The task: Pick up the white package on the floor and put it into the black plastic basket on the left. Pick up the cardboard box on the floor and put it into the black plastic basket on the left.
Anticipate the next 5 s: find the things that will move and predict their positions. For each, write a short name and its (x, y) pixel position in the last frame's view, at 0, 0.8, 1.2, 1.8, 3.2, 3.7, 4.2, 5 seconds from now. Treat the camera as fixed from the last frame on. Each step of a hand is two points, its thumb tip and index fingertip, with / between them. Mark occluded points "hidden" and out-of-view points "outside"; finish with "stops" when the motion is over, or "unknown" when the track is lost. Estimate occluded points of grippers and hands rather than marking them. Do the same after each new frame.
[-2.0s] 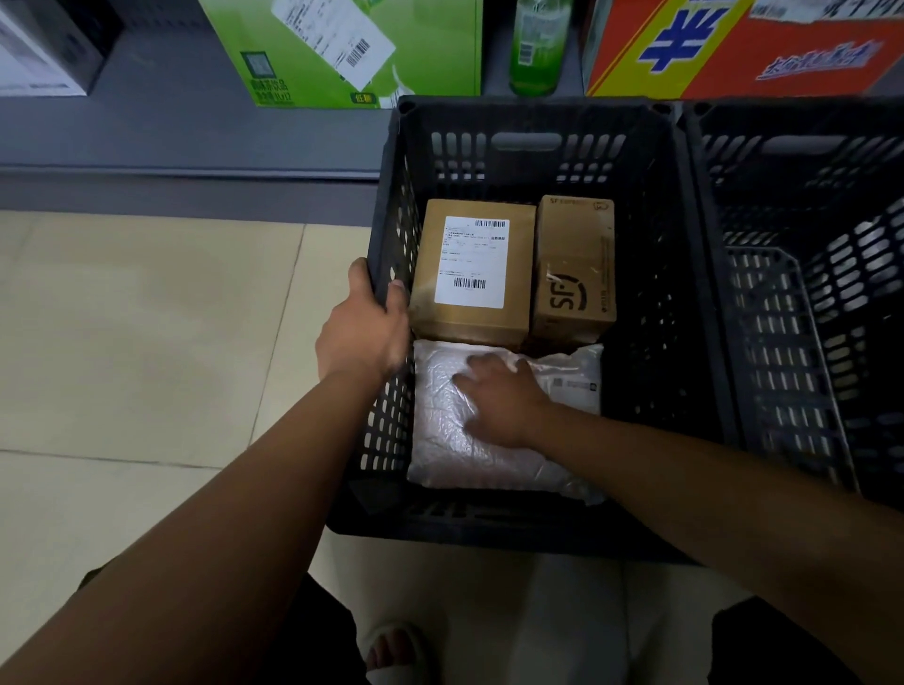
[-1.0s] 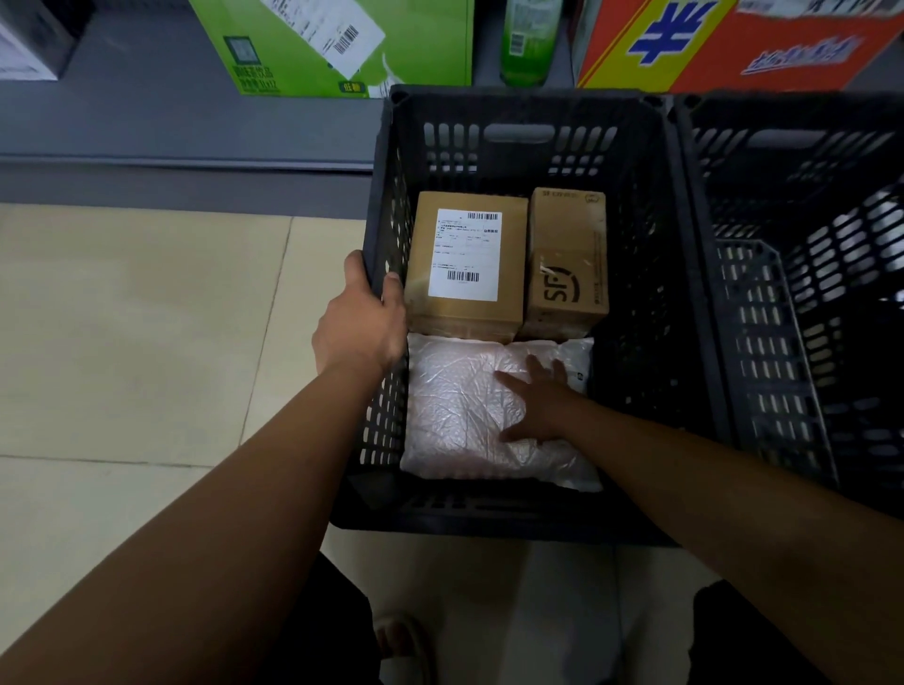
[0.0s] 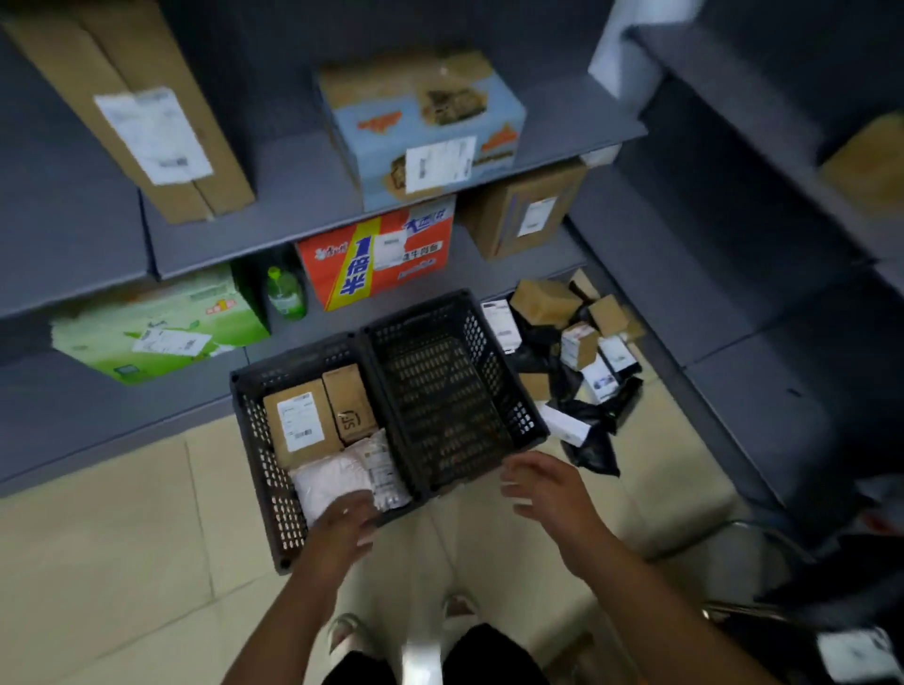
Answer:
cardboard box with handwritten mark on label: (545, 302) (545, 302) (545, 302) (545, 302) (549, 298) (661, 251) (725, 182) (811, 164)
left hand: (370, 509)/(377, 499) (563, 404)/(567, 404) (619, 307)/(616, 316) (664, 272)/(667, 279) (555, 287)/(529, 304) (700, 235)/(623, 234) (738, 200)/(774, 123) outside/(852, 165)
right hand: (507, 470)/(498, 469) (810, 445)/(792, 431) (866, 303)/(850, 300) (818, 220)/(821, 215) (657, 316)/(652, 315) (704, 201)/(702, 207) (800, 105)/(751, 160) outside/(816, 160)

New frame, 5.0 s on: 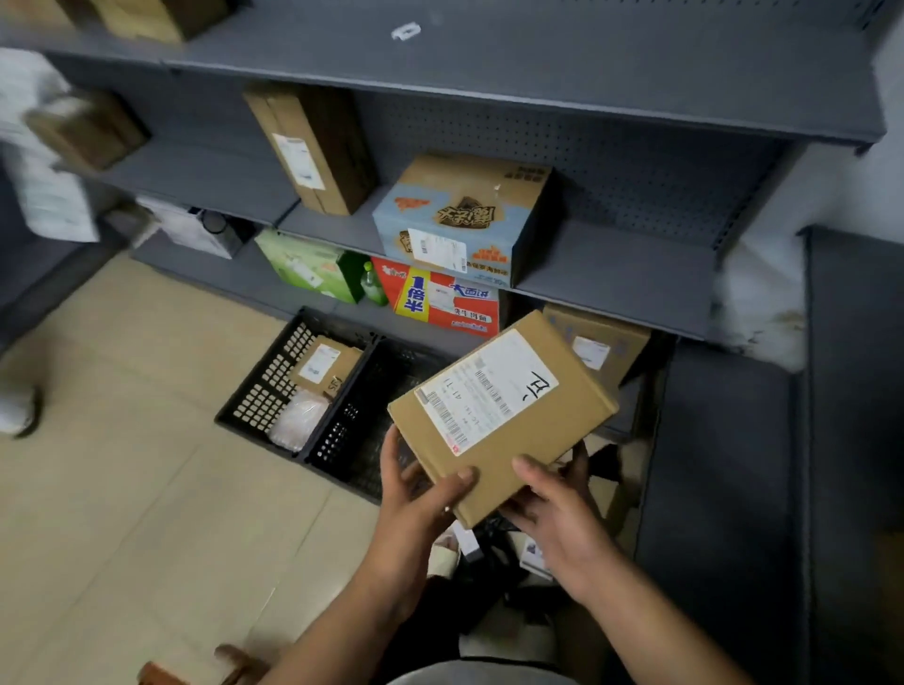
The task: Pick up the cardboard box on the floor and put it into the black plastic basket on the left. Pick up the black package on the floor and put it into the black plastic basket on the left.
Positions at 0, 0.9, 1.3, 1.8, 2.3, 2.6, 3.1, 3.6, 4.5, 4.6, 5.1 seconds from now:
cardboard box with handwritten mark on label: (501, 415) (201, 468) (146, 433) (70, 330) (127, 346) (191, 380) (291, 417) (312, 428) stops
left hand: (479, 480)/(422, 415) (102, 479)/(132, 454) (64, 440)/(76, 440) (35, 334)/(32, 324) (111, 330)/(119, 324) (184, 364)/(189, 358) (283, 405)/(287, 399) (302, 423)/(307, 410) (96, 419)/(113, 417) (97, 421)/(115, 420) (254, 433)/(268, 437)
right hand: (508, 468)/(540, 425) (235, 465)/(269, 437) (169, 430)/(211, 418) (86, 328)/(136, 346) (193, 378)/(197, 384) (195, 430)/(210, 438) (286, 446)/(307, 446) (299, 451)/(318, 447) (126, 492)/(137, 484) (128, 500)/(135, 492) (246, 570)/(247, 556)

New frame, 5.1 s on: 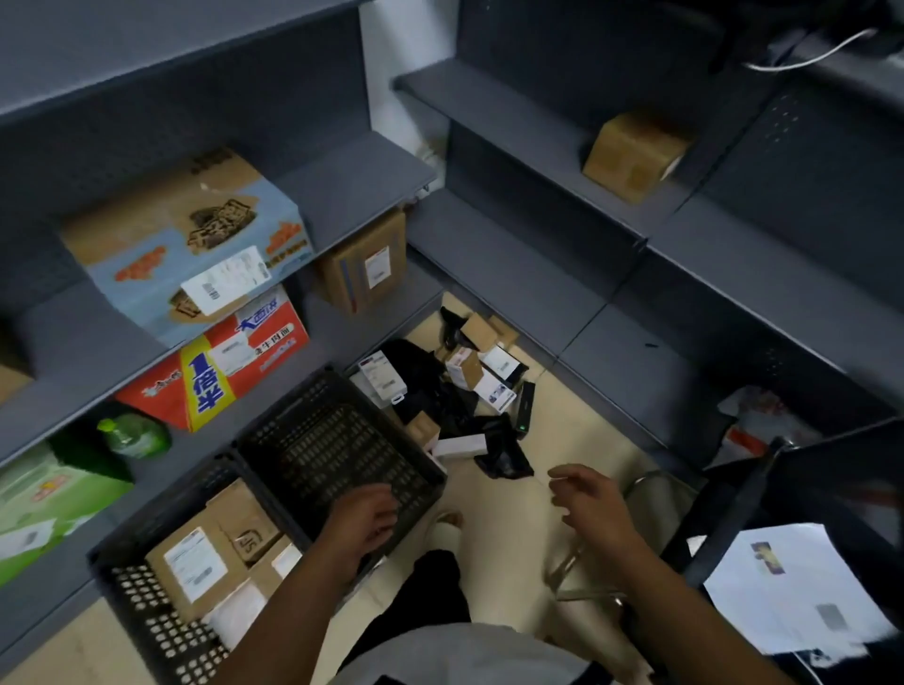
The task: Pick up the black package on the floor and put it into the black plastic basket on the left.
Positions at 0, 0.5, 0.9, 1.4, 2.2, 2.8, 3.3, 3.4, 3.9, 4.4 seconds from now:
black package with white label: (501, 364) (501, 364) (501, 364) (501, 364) (501, 361) (508, 319) (470, 281) (473, 288) (538, 378) (466, 548)
left hand: (391, 499)/(396, 491) (464, 359)/(470, 352) (518, 342)/(522, 340) (489, 385)/(489, 381) (483, 403)/(483, 399) (492, 339)/(488, 345) (447, 297)/(440, 312) (460, 301)/(447, 320) (547, 426)/(532, 441) (453, 663)/(434, 639)
right hand: (554, 488)/(545, 482) (598, 354)/(592, 348) (591, 292)/(604, 283) (528, 351)/(537, 345) (500, 380)/(516, 356) (525, 334)/(531, 315) (525, 300)/(485, 252) (533, 305)/(484, 260) (563, 322)/(511, 325) (466, 496)/(440, 503)

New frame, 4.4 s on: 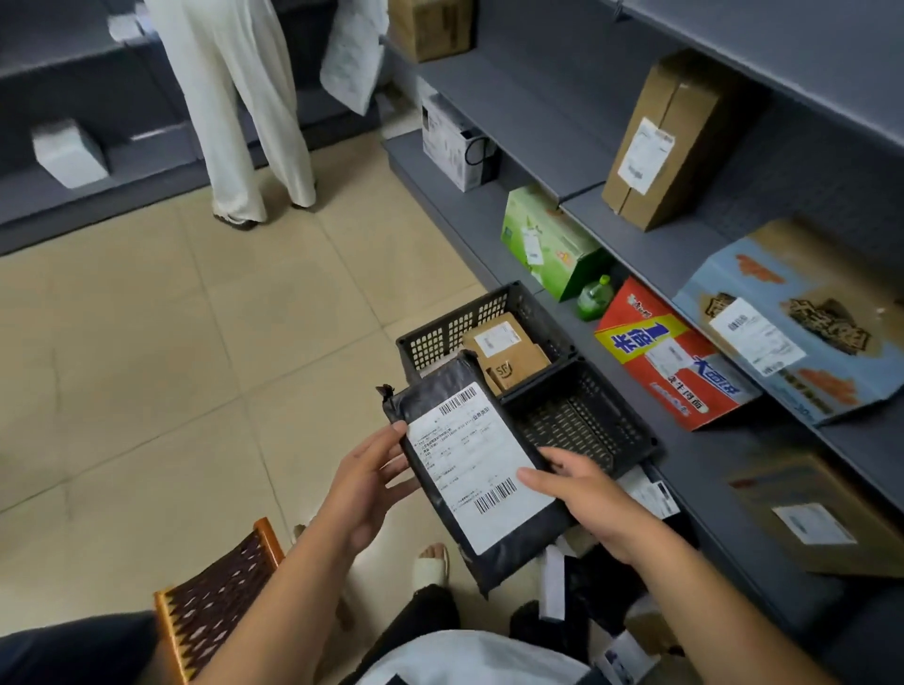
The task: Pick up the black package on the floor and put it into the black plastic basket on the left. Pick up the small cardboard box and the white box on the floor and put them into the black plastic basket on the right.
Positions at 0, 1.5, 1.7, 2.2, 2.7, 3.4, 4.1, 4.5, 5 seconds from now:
black package with white label: (473, 468) (395, 260) (401, 304) (449, 352) (453, 363) stops
left hand: (408, 424)/(422, 427) (378, 230)/(387, 221) (362, 246)/(367, 250) (407, 312)/(403, 317) (439, 320)/(435, 331) (438, 321)/(433, 330) (402, 325)/(411, 329) (470, 370)/(470, 379) (518, 432)/(517, 438)
right hand: (516, 472)/(514, 455) (385, 226)/(411, 253) (395, 268)/(405, 293) (436, 321)/(461, 355) (436, 343)/(462, 367) (442, 341)/(464, 359) (427, 440)/(432, 438) (452, 537)/(461, 536) (534, 576)/(537, 580)

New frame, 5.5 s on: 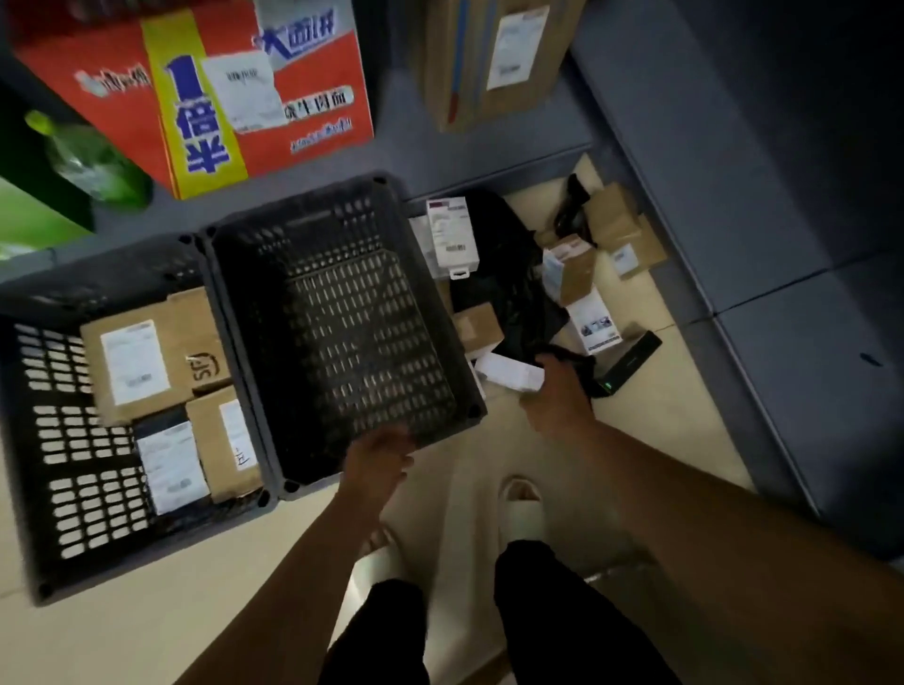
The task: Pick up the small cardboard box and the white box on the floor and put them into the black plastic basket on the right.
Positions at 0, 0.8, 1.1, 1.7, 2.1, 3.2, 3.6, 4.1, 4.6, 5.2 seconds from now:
small cardboard box: (476, 329) (508, 340) (502, 363) (415, 423) (427, 455) (407, 377) (342, 341) (368, 283) (386, 271) (381, 274)
left hand: (399, 452)/(413, 450) (375, 410)/(377, 415) (376, 457)/(381, 463) (300, 506)/(313, 508) (341, 532)/(335, 510) (374, 419)/(365, 384) (339, 360)/(309, 351) (367, 288)/(371, 299) (390, 295)/(395, 300) (396, 289)/(392, 290)
right hand: (523, 396)/(539, 358) (494, 360)/(547, 317) (476, 384)/(547, 355) (406, 467)/(457, 414) (441, 516)/(476, 441) (441, 427)/(431, 389) (418, 344)/(443, 324) (431, 324)/(443, 300) (433, 326)/(441, 305) (438, 303)/(437, 313)

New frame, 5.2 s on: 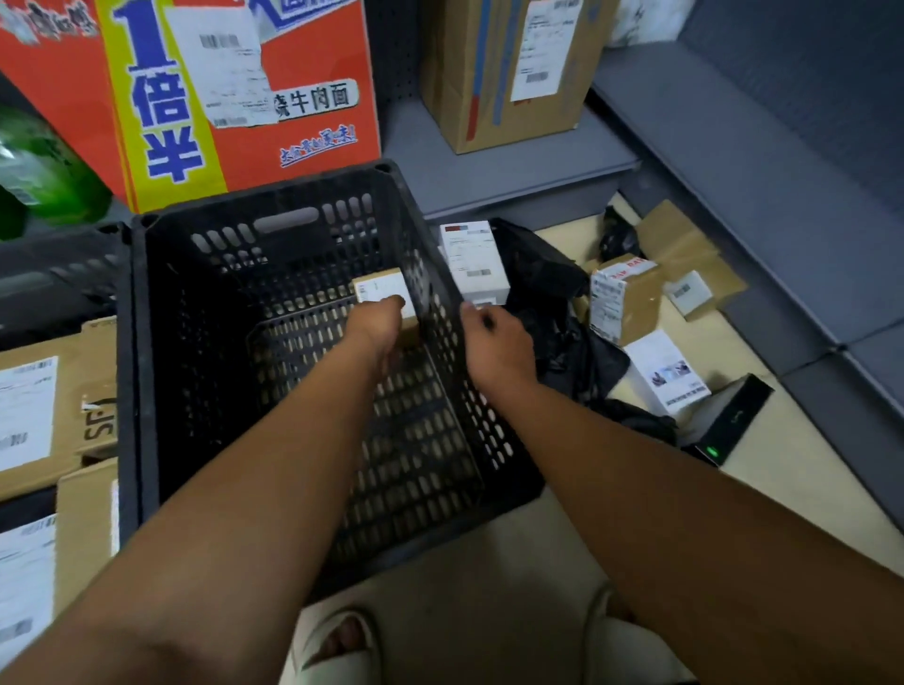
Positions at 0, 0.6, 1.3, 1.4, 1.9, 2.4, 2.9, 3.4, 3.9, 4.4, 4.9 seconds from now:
white box with shipping label: (580, 439) (561, 438) (560, 312) (509, 302) (321, 439) (344, 570) (188, 306) (262, 375) (313, 353) (344, 337) (344, 336)
left hand: (402, 299)/(396, 307) (491, 338)/(472, 346) (387, 377)/(397, 375) (350, 371)/(369, 370) (181, 480)/(233, 439) outside/(216, 576) (139, 327)/(130, 323) (251, 378)/(239, 379) (304, 357)/(298, 356) (334, 348)/(322, 337) (326, 369)/(331, 338)
right hand: (466, 302)/(464, 322) (605, 463)/(604, 424) (567, 339)/(603, 332) (519, 337)/(544, 336) (412, 493)/(409, 474) (499, 637)/(468, 592) (471, 330)/(448, 363) (439, 369)/(477, 315) (450, 363)/(477, 289) stops

